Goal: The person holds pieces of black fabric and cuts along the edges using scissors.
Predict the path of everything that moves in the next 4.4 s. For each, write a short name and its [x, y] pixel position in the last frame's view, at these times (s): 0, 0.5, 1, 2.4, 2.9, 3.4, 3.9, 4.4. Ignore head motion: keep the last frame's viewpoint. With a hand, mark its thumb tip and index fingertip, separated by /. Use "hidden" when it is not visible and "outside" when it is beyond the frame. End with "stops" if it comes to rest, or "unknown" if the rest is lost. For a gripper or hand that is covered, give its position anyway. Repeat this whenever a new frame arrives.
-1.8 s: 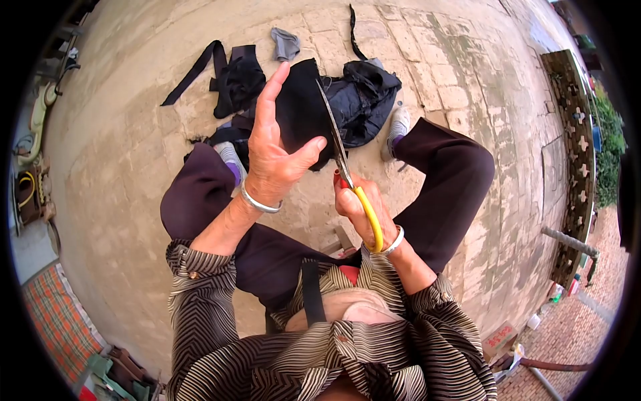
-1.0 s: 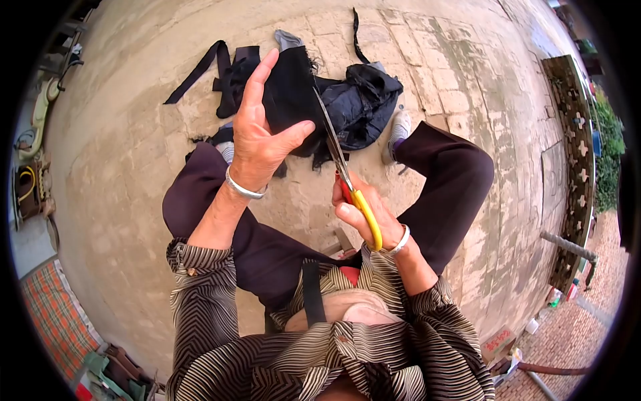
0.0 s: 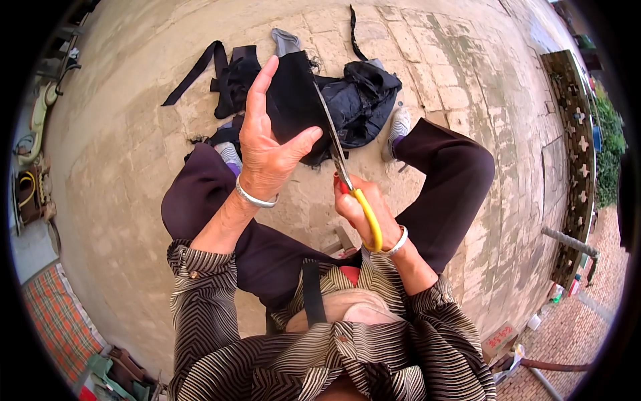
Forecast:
black fabric piece with frayed edges: [296, 101] [299, 105] [301, 108] [292, 100] [293, 101] [294, 100] [301, 105] [283, 91]
right hand: [330, 199]/[342, 199] [330, 202]/[343, 193] [331, 192]/[345, 202] [325, 212]/[339, 195] [323, 203]/[342, 191] [323, 205]/[341, 195] [328, 193]/[345, 196] [329, 199]/[350, 200]

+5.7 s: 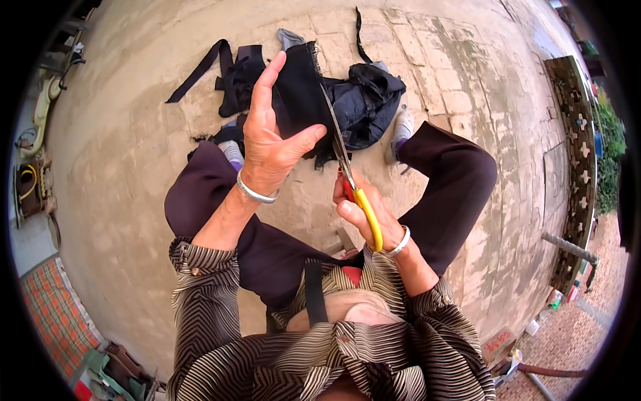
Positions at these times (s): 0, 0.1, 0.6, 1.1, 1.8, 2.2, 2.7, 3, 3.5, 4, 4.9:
scissors with yellow and red handles: [346, 171] [346, 171] [348, 174] [348, 171] [365, 168] [382, 162] [371, 164] [372, 165] [373, 165] [371, 162] [374, 155]
black fabric piece with frayed edges: [299, 97] [300, 97] [301, 98] [305, 100] [325, 78] [345, 70] [328, 78] [331, 76] [329, 73] [331, 75] [337, 77]
left hand: [327, 131]/[290, 59] [325, 131]/[289, 59] [323, 130]/[286, 59] [328, 138]/[290, 60] [337, 113]/[318, 42] [364, 92]/[364, 27] [355, 110]/[330, 22] [356, 116]/[329, 25] [353, 109]/[321, 17] [353, 115]/[325, 20] [367, 128]/[331, 24]
right hand: [329, 210]/[343, 197] [330, 208]/[344, 196] [333, 199]/[349, 200] [330, 199]/[346, 193] [349, 189]/[367, 194] [362, 186]/[384, 188] [343, 210]/[362, 187] [344, 207]/[368, 188] [347, 193]/[371, 188] [340, 206]/[365, 181] [346, 200]/[366, 179]

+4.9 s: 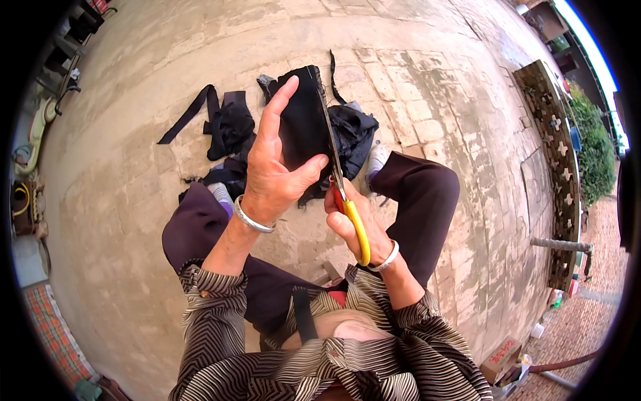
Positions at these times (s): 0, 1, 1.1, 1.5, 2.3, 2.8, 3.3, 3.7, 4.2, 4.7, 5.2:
scissors with yellow and red handles: [340, 183] [342, 188] [340, 187] [343, 187] [339, 186] [341, 184] [346, 186] [349, 180] [353, 180] [338, 185] [339, 184]
black fabric piece with frayed edges: [304, 125] [305, 124] [304, 123] [313, 127] [309, 127] [315, 132] [319, 132] [323, 135] [326, 135] [317, 132] [320, 144]
left hand: [328, 162]/[299, 84] [321, 146]/[300, 84] [321, 148]/[301, 85] [332, 158]/[309, 87] [317, 145]/[305, 97] [328, 153]/[309, 95] [331, 155]/[311, 97] [338, 160]/[319, 100] [333, 156]/[317, 101] [329, 147]/[313, 97] [334, 154]/[319, 106]
right hand: [319, 220]/[336, 205] [323, 224]/[335, 208] [320, 224]/[335, 207] [321, 217]/[341, 205] [314, 221]/[333, 205] [313, 219]/[338, 200] [324, 207]/[343, 207] [324, 213]/[339, 200] [333, 215]/[344, 201] [321, 212]/[338, 198] [324, 199]/[343, 201]

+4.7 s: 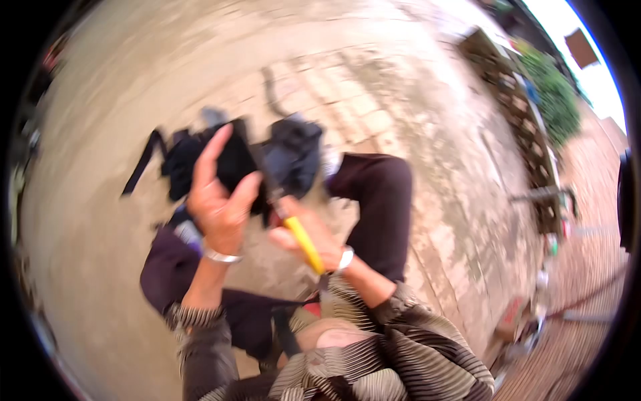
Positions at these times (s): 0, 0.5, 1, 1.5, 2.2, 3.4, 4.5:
black fabric piece with frayed edges: [237, 162] [244, 173] [240, 172] [240, 167] [242, 168] [249, 173] [246, 173]
left hand: [253, 174]/[227, 130] [260, 179]/[235, 137] [252, 180]/[235, 138] [258, 179]/[233, 135] [258, 181]/[236, 139] [255, 178]/[241, 139] [257, 179]/[247, 149]
right hand: [265, 235]/[282, 217] [265, 222]/[288, 218] [267, 223]/[289, 225] [269, 234]/[280, 220] [272, 235]/[286, 218] [268, 231]/[287, 219] [271, 225]/[290, 220]

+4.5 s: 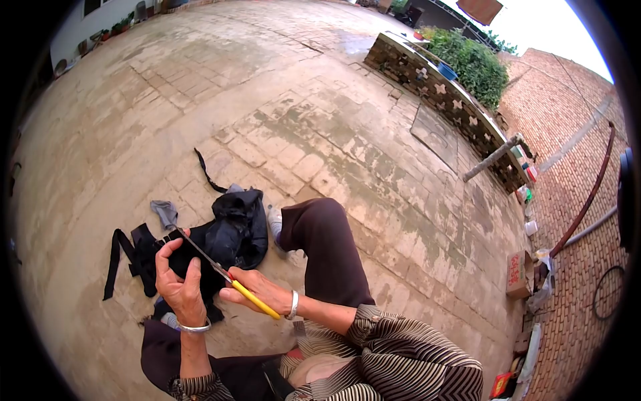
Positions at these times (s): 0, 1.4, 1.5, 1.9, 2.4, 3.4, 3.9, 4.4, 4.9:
scissors with yellow and red handles: [223, 273] [222, 274] [221, 274] [223, 275] [224, 274] [227, 271] [230, 282] stops
black fabric piece with frayed edges: [186, 259] [183, 259] [183, 259] [185, 259] [185, 258] [177, 260] [171, 257] [165, 261] [171, 258]
left hand: [195, 261]/[181, 240] [192, 260]/[179, 242] [192, 260]/[179, 241] [192, 260]/[180, 241] [193, 260]/[181, 242] [189, 260]/[169, 240] [181, 259]/[159, 241] [179, 262]/[148, 236] [187, 262]/[150, 234]
right hand: [221, 294]/[238, 285] [219, 294]/[235, 288] [220, 295]/[235, 289] [221, 295]/[237, 288] [222, 294]/[238, 289] [228, 301]/[233, 292] [230, 313]/[238, 298] [230, 317]/[237, 299] [225, 308]/[238, 294]

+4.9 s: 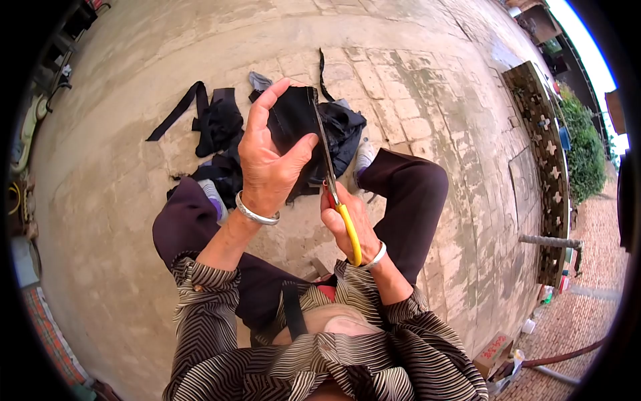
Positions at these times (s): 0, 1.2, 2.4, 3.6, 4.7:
scissors with yellow and red handles: [334, 187] [336, 184] [336, 181] [342, 175] [351, 169]
black fabric piece with frayed edges: [295, 124] [307, 130] [310, 133] [315, 138] [325, 144]
left hand: [313, 139]/[288, 85] [321, 145]/[302, 86] [326, 151]/[316, 109] [330, 150]/[321, 111] [332, 156]/[332, 126]
right hand: [315, 211]/[332, 205] [314, 218]/[330, 199] [316, 207]/[330, 205] [321, 204]/[334, 197] [329, 197]/[343, 191]

